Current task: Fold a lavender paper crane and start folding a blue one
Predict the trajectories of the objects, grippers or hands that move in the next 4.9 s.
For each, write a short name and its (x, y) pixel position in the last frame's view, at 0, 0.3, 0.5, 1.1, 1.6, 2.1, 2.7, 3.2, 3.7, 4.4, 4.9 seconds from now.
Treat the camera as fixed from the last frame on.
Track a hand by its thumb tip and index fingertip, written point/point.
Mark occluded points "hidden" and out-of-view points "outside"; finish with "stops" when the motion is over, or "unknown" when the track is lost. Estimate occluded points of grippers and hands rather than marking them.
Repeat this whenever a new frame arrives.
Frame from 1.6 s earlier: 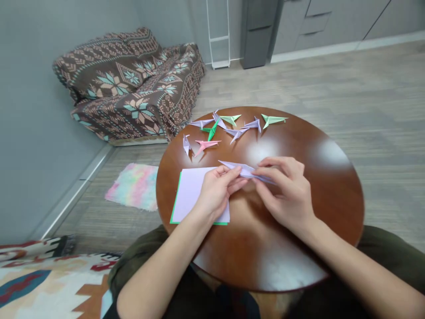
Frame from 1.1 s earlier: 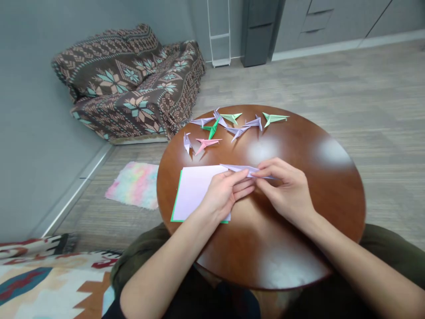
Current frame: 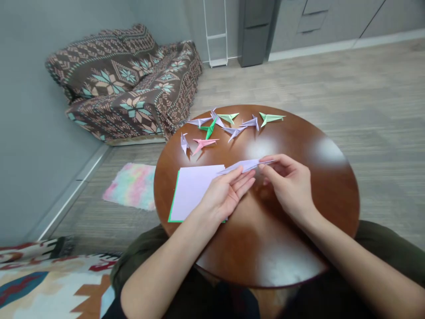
partly folded lavender paper crane: (246, 166) (247, 166) (247, 165) (249, 166) (247, 165) (248, 166) (250, 165) (247, 164) (246, 176) (254, 170) (252, 172)
left hand: (243, 168)/(244, 167) (243, 168)/(245, 166) (242, 167)/(244, 165) (248, 166)/(248, 169) (245, 166)/(246, 167) (245, 170)/(246, 169) (252, 168)/(254, 169) (246, 166)/(246, 166) (257, 177)/(257, 182) (255, 177)/(260, 170) (258, 177)/(254, 170)
right hand: (259, 166)/(260, 164) (261, 167)/(260, 169) (264, 162)/(260, 167) (254, 166)/(255, 171) (268, 155)/(262, 168) (261, 162)/(265, 166) (260, 165)/(261, 173) (281, 148)/(282, 162) (246, 182)/(252, 180) (255, 172)/(257, 183) (252, 171)/(258, 174)

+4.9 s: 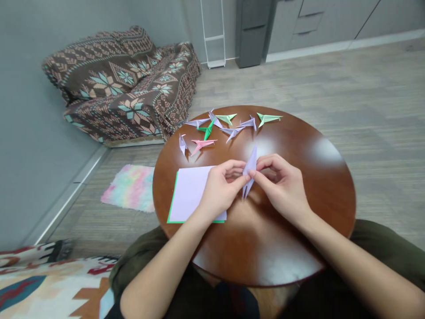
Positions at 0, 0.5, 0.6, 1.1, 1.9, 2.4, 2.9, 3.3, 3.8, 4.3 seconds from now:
partly folded lavender paper crane: (250, 172) (250, 176) (250, 177) (249, 179) (250, 179) (255, 184) (254, 180) (249, 180) (253, 181) (249, 186)
left hand: (255, 177)/(251, 170) (253, 177)/(250, 175) (252, 177)/(251, 176) (256, 182)/(246, 173) (247, 181)/(247, 184) (253, 187)/(256, 183) (254, 184)/(253, 189) (244, 183)/(242, 187) (248, 186)/(248, 192) (265, 187)/(255, 182)
right hand: (250, 171)/(256, 174) (247, 173)/(252, 177) (248, 173)/(255, 176) (245, 176)/(256, 170) (255, 181)/(254, 184) (253, 181)/(268, 174) (249, 186)/(260, 172) (260, 179)/(257, 185) (260, 179)/(274, 177) (249, 179)/(257, 181)

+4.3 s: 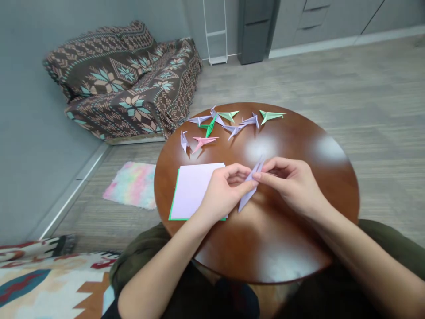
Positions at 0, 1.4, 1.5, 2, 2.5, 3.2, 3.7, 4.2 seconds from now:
partly folded lavender paper crane: (251, 183) (255, 189) stops
left hand: (268, 185)/(257, 180) (267, 184)/(250, 181) (264, 178)/(251, 178) (258, 173)/(247, 177) (258, 175)/(246, 179) (246, 193)/(246, 189) (240, 195)/(243, 194) (247, 194)/(245, 188)
right hand: (251, 177)/(259, 179) (249, 181)/(255, 182) (250, 180)/(255, 184) (247, 181)/(253, 186) (246, 186)/(254, 190) (251, 195)/(256, 198) (255, 202)/(259, 204) (254, 196)/(258, 201)

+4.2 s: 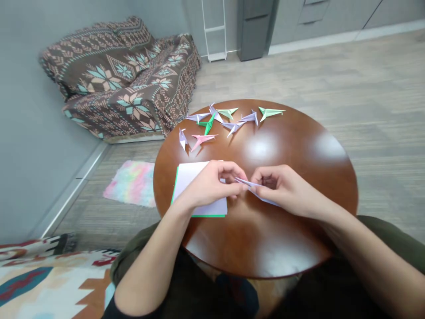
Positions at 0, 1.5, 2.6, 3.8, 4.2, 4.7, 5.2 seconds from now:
partly folded lavender paper crane: (253, 188) (247, 177) (255, 170) (255, 175) (254, 172) (254, 172) (254, 168)
left hand: (246, 191)/(244, 185) (251, 166)/(243, 173) (255, 184)/(253, 168) (263, 176)/(249, 175) (263, 170)/(250, 174) (265, 174)/(249, 170) (262, 180)/(253, 162)
right hand: (253, 193)/(257, 197) (246, 179)/(250, 185) (258, 171)/(260, 168) (255, 172)/(264, 180) (253, 172)/(263, 180) (253, 175)/(261, 168) (257, 173)/(260, 166)

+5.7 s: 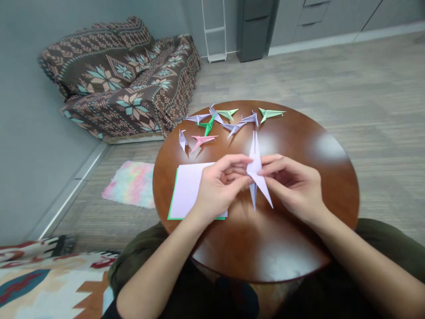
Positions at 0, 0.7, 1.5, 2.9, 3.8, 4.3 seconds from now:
partly folded lavender paper crane: (256, 169) (254, 172) (255, 174) (253, 172) (254, 176) (253, 180)
left hand: (262, 182)/(252, 165) (263, 174)/(249, 174) (266, 179)/(243, 172) (255, 174)/(249, 174) (255, 175)/(251, 170) (253, 175)/(249, 170)
right hand: (260, 179)/(260, 178) (253, 174)/(261, 177) (253, 180)/(268, 174) (253, 177)/(254, 174) stops

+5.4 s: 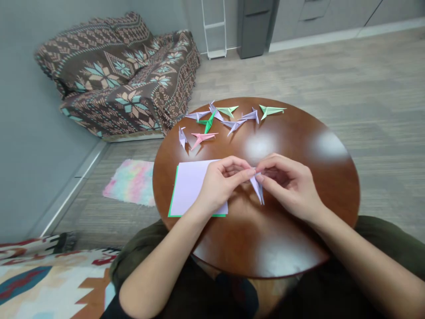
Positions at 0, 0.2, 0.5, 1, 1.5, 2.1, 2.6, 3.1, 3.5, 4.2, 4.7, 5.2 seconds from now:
partly folded lavender paper crane: (256, 182) (254, 174) (247, 165) (256, 162) (252, 159) (253, 161) (256, 163) (255, 161) (257, 162) stops
left hand: (259, 173)/(250, 173) (258, 171)/(243, 164) (248, 164)/(246, 152) (255, 171)/(254, 163) (253, 169)/(252, 168) (262, 172)/(250, 173) (266, 176)/(252, 176) (267, 175)/(248, 177) (267, 173)/(252, 174) (267, 172)/(247, 172) (262, 175)/(247, 170) (255, 176)/(253, 172)
right hand: (256, 176)/(257, 175) (256, 172)/(262, 164) (247, 180)/(256, 172) (258, 172)/(258, 172) (262, 170)/(261, 167) (259, 175)/(257, 174) (259, 174)/(263, 181) (259, 173)/(266, 179) (256, 173)/(263, 178) (257, 173)/(268, 183) (257, 173)/(273, 169) (256, 176)/(262, 175)

